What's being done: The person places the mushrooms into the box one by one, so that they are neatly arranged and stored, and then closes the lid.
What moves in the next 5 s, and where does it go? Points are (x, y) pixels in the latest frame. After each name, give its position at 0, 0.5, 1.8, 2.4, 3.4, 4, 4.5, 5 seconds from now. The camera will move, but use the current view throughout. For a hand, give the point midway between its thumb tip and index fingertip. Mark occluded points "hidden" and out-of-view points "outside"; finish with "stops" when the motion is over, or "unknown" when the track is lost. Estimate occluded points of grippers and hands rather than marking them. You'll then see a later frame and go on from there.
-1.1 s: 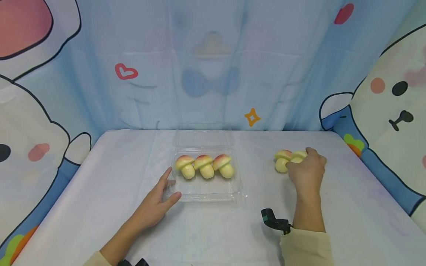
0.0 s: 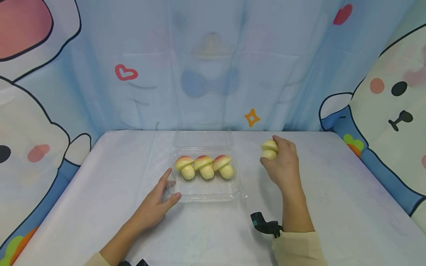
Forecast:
yellow mushroom with reddish cap: (270, 150) (260, 151) (239, 154) (227, 157) (205, 171) (199, 178) (197, 178) (196, 179)
right hand: (279, 147) (268, 148) (247, 152) (236, 155) (214, 170) (209, 176) stops

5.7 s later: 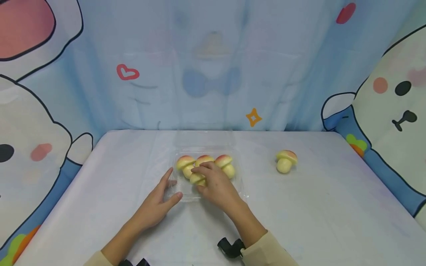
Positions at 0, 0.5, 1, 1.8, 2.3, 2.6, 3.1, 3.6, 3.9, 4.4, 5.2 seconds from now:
right hand: (207, 177) (207, 178) (208, 181) (209, 176) (217, 166) (222, 161) (229, 156) (237, 150) (242, 148) (255, 144) (272, 141)

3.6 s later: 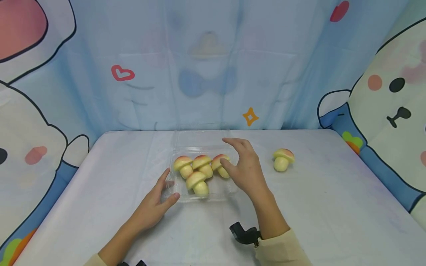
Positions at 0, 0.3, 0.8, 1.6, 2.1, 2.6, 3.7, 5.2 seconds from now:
right hand: (234, 149) (239, 147) (252, 143) (268, 140) (278, 140) (289, 143) (294, 153) (292, 154)

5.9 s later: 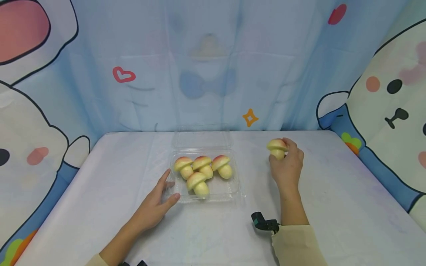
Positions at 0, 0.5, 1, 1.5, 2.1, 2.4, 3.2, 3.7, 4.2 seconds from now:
yellow mushroom with reddish cap: (278, 149) (275, 146) (270, 144) (263, 144) (253, 146) (248, 148) (235, 154) (231, 159) (228, 165)
right hand: (289, 147) (286, 144) (282, 142) (274, 142) (264, 145) (259, 147) (246, 152) (242, 158) (239, 163)

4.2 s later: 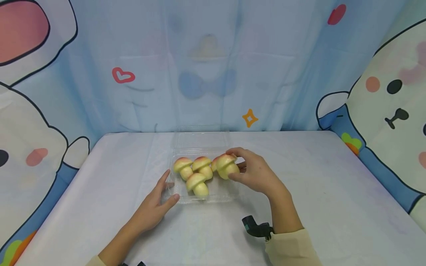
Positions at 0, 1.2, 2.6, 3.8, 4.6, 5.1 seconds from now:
yellow mushroom with reddish cap: (228, 166) (221, 178) (217, 182) stops
right hand: (239, 164) (232, 176) (227, 180) (227, 179) (227, 179) (231, 174)

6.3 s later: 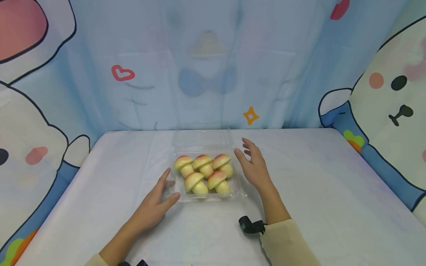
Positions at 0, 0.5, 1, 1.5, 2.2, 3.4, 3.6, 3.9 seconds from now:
clear plastic box lid: (202, 137) (202, 137) (202, 137) (202, 137) (204, 135) (206, 125) stops

